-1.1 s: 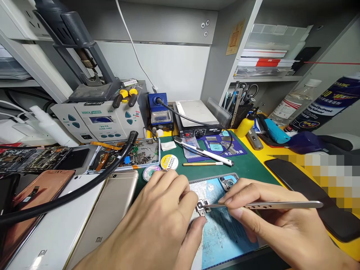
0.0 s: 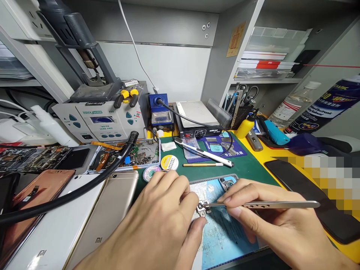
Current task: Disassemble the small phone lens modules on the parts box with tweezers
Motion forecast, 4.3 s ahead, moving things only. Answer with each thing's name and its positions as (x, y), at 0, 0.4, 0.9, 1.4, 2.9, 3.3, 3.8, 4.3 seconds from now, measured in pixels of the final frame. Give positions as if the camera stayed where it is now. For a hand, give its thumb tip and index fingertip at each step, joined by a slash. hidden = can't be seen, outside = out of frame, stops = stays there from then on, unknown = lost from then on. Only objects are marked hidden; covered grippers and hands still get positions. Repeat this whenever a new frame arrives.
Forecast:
left hand: (199, 209)/(195, 212) (198, 212)/(195, 215) (200, 213)/(195, 216) (197, 212)/(194, 216) (199, 213)/(195, 216) (197, 212)/(194, 215) (199, 217)/(195, 217) (198, 212)/(195, 215)

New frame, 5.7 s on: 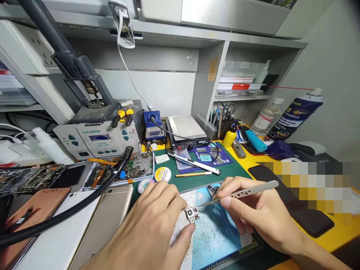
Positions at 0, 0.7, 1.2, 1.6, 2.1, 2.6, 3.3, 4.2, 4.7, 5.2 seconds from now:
metal tweezers: (239, 194) (246, 205) (270, 241) (271, 241) (248, 160) (227, 178) (222, 185) (221, 188) stops
left hand: (187, 221)/(189, 216) (203, 226)/(208, 230) (209, 250)/(220, 264) (211, 244)/(219, 257) (184, 220)/(189, 218) (183, 250)/(195, 230) (173, 229)/(193, 226) (185, 227)/(192, 226) stops
right hand: (219, 195)/(220, 202) (216, 207)/(220, 214) outside/(223, 243) (252, 266)/(237, 240) (240, 163)/(236, 162) (221, 177)/(223, 182) (212, 186)/(216, 194) (210, 188)/(216, 198) stops

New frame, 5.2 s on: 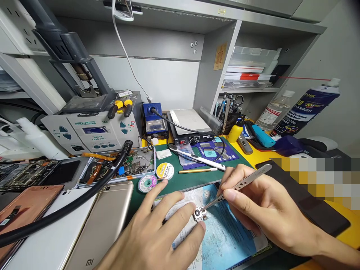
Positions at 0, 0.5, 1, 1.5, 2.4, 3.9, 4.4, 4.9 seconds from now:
metal tweezers: (237, 187) (237, 188) (237, 189) (238, 190) (239, 193) stops
right hand: (226, 188)/(231, 198) (225, 190)/(229, 198) (225, 192)/(228, 200) (224, 194)/(226, 204) (227, 200)/(227, 209) (228, 200)/(230, 211) (225, 199)/(228, 212) (230, 199)/(225, 203)

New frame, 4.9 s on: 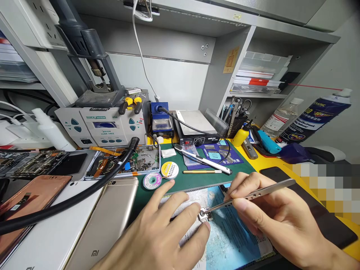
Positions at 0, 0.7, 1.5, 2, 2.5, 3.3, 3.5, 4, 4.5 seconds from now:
metal tweezers: (249, 197) (250, 197) (251, 197) (252, 198) (252, 199) (254, 200) stops
left hand: (195, 233)/(203, 228) (195, 231)/(203, 228) (197, 230)/(204, 228) (197, 235)/(203, 230) (198, 240)/(204, 230) (199, 249)/(207, 230) (198, 252)/(206, 231) (201, 252)/(206, 229) (200, 248)/(206, 228)
right hand: (237, 202)/(232, 206) (235, 203)/(232, 206) (236, 204)/(234, 210) (236, 202)/(234, 208) (234, 205)/(234, 212) (237, 206)/(240, 216) (236, 205)/(238, 214) (237, 205)/(238, 213) (237, 207)/(236, 211)

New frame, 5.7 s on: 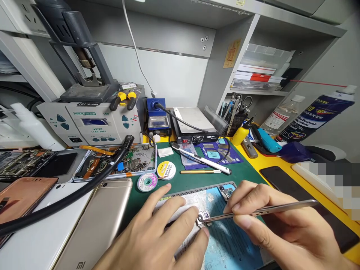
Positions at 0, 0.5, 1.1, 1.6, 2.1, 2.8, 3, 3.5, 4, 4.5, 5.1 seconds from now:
left hand: (191, 244)/(202, 240) (193, 241)/(203, 238) (193, 240)/(203, 236) (191, 241)/(202, 236) (197, 246)/(204, 237) (195, 237)/(204, 236) (193, 236)/(204, 235) (193, 235)/(203, 236) (193, 237)/(204, 236) (193, 233)/(204, 237) (192, 239)/(203, 238)

